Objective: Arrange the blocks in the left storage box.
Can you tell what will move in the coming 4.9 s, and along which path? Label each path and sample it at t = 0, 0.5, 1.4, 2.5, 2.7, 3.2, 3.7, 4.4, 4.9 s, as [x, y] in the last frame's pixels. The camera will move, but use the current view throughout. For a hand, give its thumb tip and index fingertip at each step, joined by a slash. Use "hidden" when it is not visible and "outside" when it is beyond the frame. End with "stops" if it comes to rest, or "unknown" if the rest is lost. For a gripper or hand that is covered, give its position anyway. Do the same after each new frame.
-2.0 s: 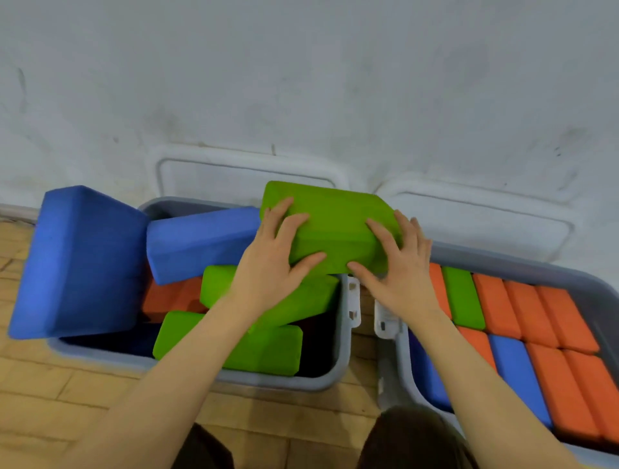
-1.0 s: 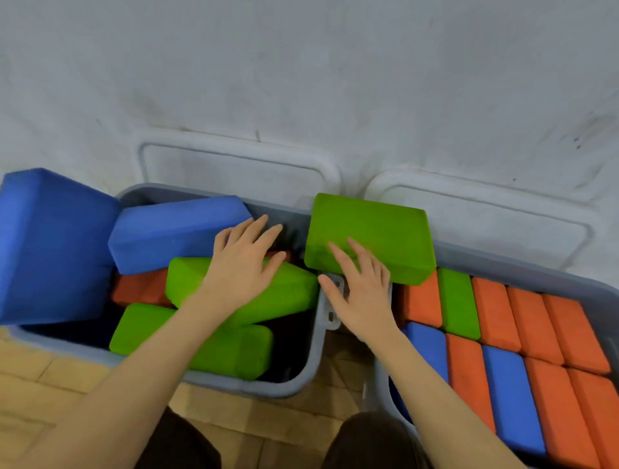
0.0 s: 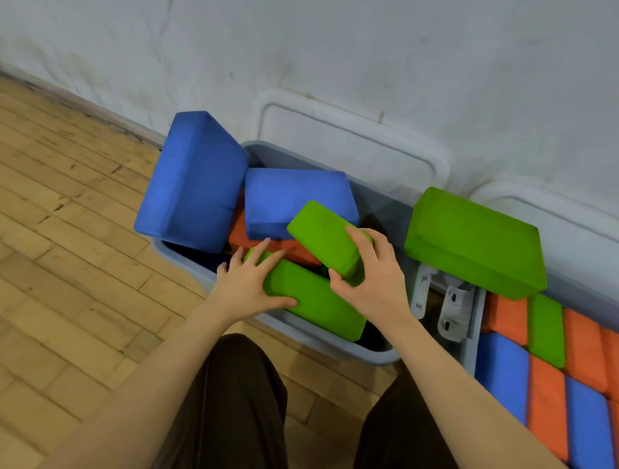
green foam block: [331, 239] [338, 209] [543, 212] [526, 163] [556, 182] [565, 195] [526, 200] stops
green foam block: [305, 295] [315, 270] [369, 200] [471, 233] stops
blue foam block: [295, 201] [295, 201] [295, 201] [295, 201] [295, 201] [295, 201] [299, 200] [303, 183] [290, 167]
blue foam block: [193, 184] [193, 184] [193, 184] [193, 184] [193, 184] [193, 184] [193, 184] [193, 184] [205, 179]
left hand: [297, 304]/[286, 246] [307, 294]/[302, 229] [384, 234]/[365, 177] [492, 198]/[499, 146] [518, 211]/[523, 164] [483, 174]/[464, 152] [288, 207]/[280, 189] [270, 196]/[274, 179] [194, 188]/[189, 151]
right hand: [331, 267]/[346, 228] [345, 239]/[362, 198] [473, 246]/[521, 195] [554, 218]/outside [582, 232]/outside [538, 199]/[547, 169] [310, 222]/[323, 188] [299, 217]/[331, 176] [273, 197]/[299, 177]

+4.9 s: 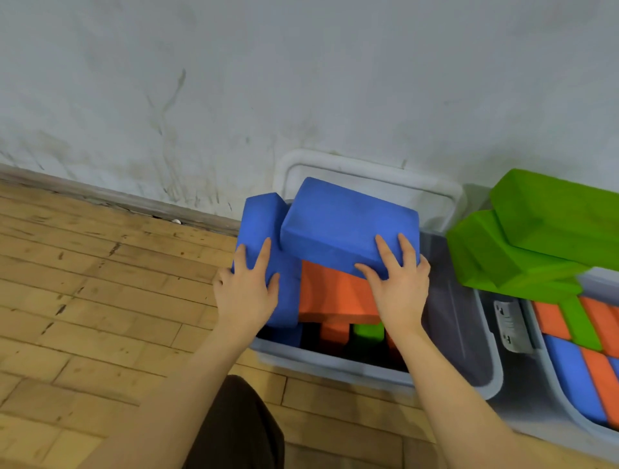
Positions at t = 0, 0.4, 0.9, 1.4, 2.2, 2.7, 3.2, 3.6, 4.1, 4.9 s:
blue foam block: [350, 228] [409, 168] [584, 154] [592, 186] [587, 199] stops
blue foam block: [265, 253] [291, 182] [416, 136] [473, 141] [526, 114] outside outside outside stops
orange foam block: [337, 295] [337, 295] [337, 295] [337, 295] [337, 295] [337, 295] [337, 295] [337, 295] [337, 285] [410, 282]
left hand: [278, 272]/[265, 235] [302, 214]/[295, 192] [437, 179]/[438, 150] [494, 186]/[506, 161] [551, 159]/[586, 81] outside outside [381, 246]/[371, 229] [336, 317]/[326, 268] [390, 310]/[380, 272]
right hand: [358, 265]/[378, 242] [419, 208]/[448, 183] [612, 195]/outside [606, 191]/outside outside outside outside [413, 258]/[415, 244] [352, 322]/[363, 274] [418, 301]/[438, 281]

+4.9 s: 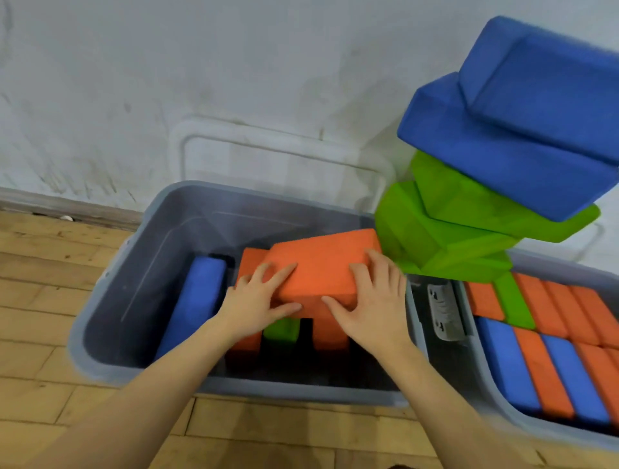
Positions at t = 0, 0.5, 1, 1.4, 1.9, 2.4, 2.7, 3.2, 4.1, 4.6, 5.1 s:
orange foam block: [324, 271] [324, 288] [330, 288] [322, 280] stops
blue foam block: [193, 302] [193, 302] [193, 302] [193, 302] [191, 301] [195, 284] [185, 290] [180, 299] [180, 297] [173, 279] [169, 270]
orange foam block: [249, 300] [249, 300] [249, 300] [249, 300] [249, 300] [251, 289] [246, 288] [240, 296] [237, 304] [215, 288] [215, 287]
left hand: [301, 308]/[292, 262] [290, 320]/[283, 275] [273, 307]/[263, 281] [216, 314]/[219, 277] [200, 367]/[217, 288] [227, 312]/[229, 278] [218, 300]/[219, 263] [220, 285]/[216, 246] [227, 286]/[231, 274] [218, 252]/[214, 239] [198, 284]/[192, 243]
right hand: [327, 294]/[353, 268] [326, 327]/[333, 287] [298, 306]/[302, 287] [237, 324]/[242, 298] [253, 358]/[260, 310] [240, 330]/[253, 298] [240, 330]/[249, 293] [242, 295]/[242, 279] [237, 291]/[247, 275] [212, 303]/[233, 262] [210, 326]/[223, 273]

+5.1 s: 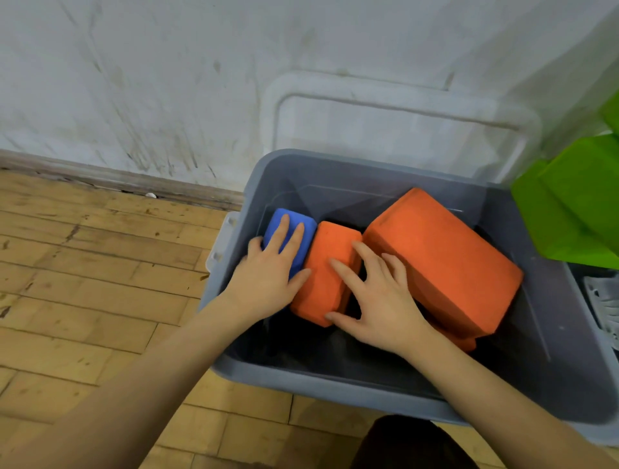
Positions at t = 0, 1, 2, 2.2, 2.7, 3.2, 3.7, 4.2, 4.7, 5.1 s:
orange foam block: [443, 263] [443, 263] [443, 263] [443, 263] [448, 255] [441, 213] [352, 206] [281, 250] [283, 283] [296, 246]
blue foam block: [282, 251] [292, 245] [290, 224] [299, 218] [299, 218] [299, 218] [299, 218] [299, 218] [299, 218] [336, 230]
orange foam block: [327, 272] [337, 252] [332, 228] [365, 233] [365, 233] [365, 233] [365, 233] [365, 233] [365, 233] [384, 235]
left hand: [310, 268]/[299, 221] [305, 278]/[304, 215] [306, 258]/[300, 200] [322, 266]/[318, 206] [394, 262]/[390, 203] [419, 243]/[407, 187] [336, 245]/[307, 154] [273, 279]/[262, 187] [289, 262]/[256, 220] [321, 258]/[302, 213]
right hand: [328, 317]/[336, 256] [335, 290]/[345, 231] [323, 260]/[331, 205] [358, 267]/[373, 216] [418, 283]/[428, 259] [429, 264]/[437, 217] [341, 271]/[364, 181] [308, 281]/[313, 179] [321, 275]/[299, 236] [342, 249]/[346, 219]

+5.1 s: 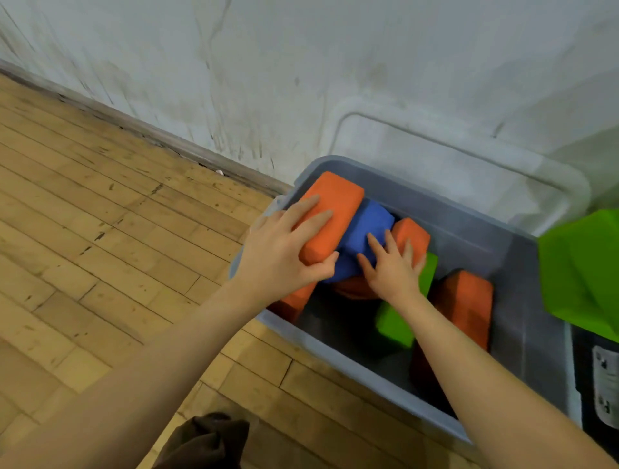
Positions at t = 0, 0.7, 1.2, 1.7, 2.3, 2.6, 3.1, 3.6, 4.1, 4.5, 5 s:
orange foam block: [314, 237] [291, 227] [305, 251] [305, 248] [306, 264] [308, 267] [306, 269] [312, 270] [304, 272] stops
blue foam block: [360, 237] [338, 215] [341, 208] [341, 208] [341, 208] [331, 208] [341, 214] [336, 212] stops
orange foam block: [399, 251] [358, 245] [365, 249] [368, 245] [366, 243] [366, 250] [371, 247] [369, 246] [369, 236] stops
left hand: [332, 251]/[327, 214] [301, 236]/[294, 197] [332, 250]/[315, 217] [324, 253]/[321, 208] [327, 277]/[323, 233] [339, 260]/[324, 224] [326, 259]/[312, 231] [335, 264]/[328, 239] [375, 280]/[372, 251] [407, 352]/[423, 298] [396, 332]/[409, 302]
right hand: [360, 255]/[371, 230] [346, 225]/[336, 218] [354, 232]/[345, 223] [347, 227]/[349, 209] [344, 228]/[343, 213] [329, 210]/[328, 192] [334, 214]/[335, 194] [355, 197]/[348, 200] [423, 281]/[425, 273] [418, 361]/[443, 306] [426, 339]/[443, 301]

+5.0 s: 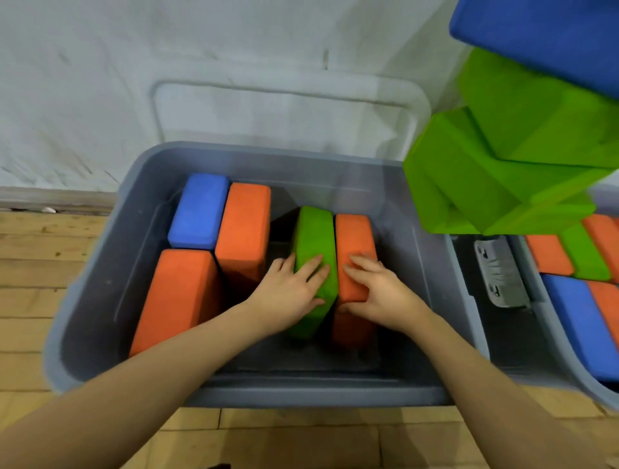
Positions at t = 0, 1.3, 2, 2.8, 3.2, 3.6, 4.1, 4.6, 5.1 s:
orange foam block: [244, 229] [244, 229] [244, 229] [235, 236] [230, 229] [223, 233] [216, 253] [216, 253] hidden
green foam block: [314, 266] [305, 231] [284, 228] [282, 233] [282, 231] [278, 232] [284, 244] stops
orange foam block: [355, 274] [343, 236] [323, 231] [326, 231] [324, 238] stops
left hand: [310, 311]/[312, 274] [311, 264]/[303, 222] [276, 281]/[280, 223] [251, 271]/[244, 199] [248, 257]/[248, 191] [245, 259]/[243, 196] [251, 255]/[243, 201] outside outside
right hand: [338, 307]/[343, 259] [327, 266]/[340, 212] [309, 261]/[319, 208] [273, 280]/[278, 215] [280, 276]/[288, 219] [274, 273]/[282, 215] [277, 253]/[277, 196] outside outside

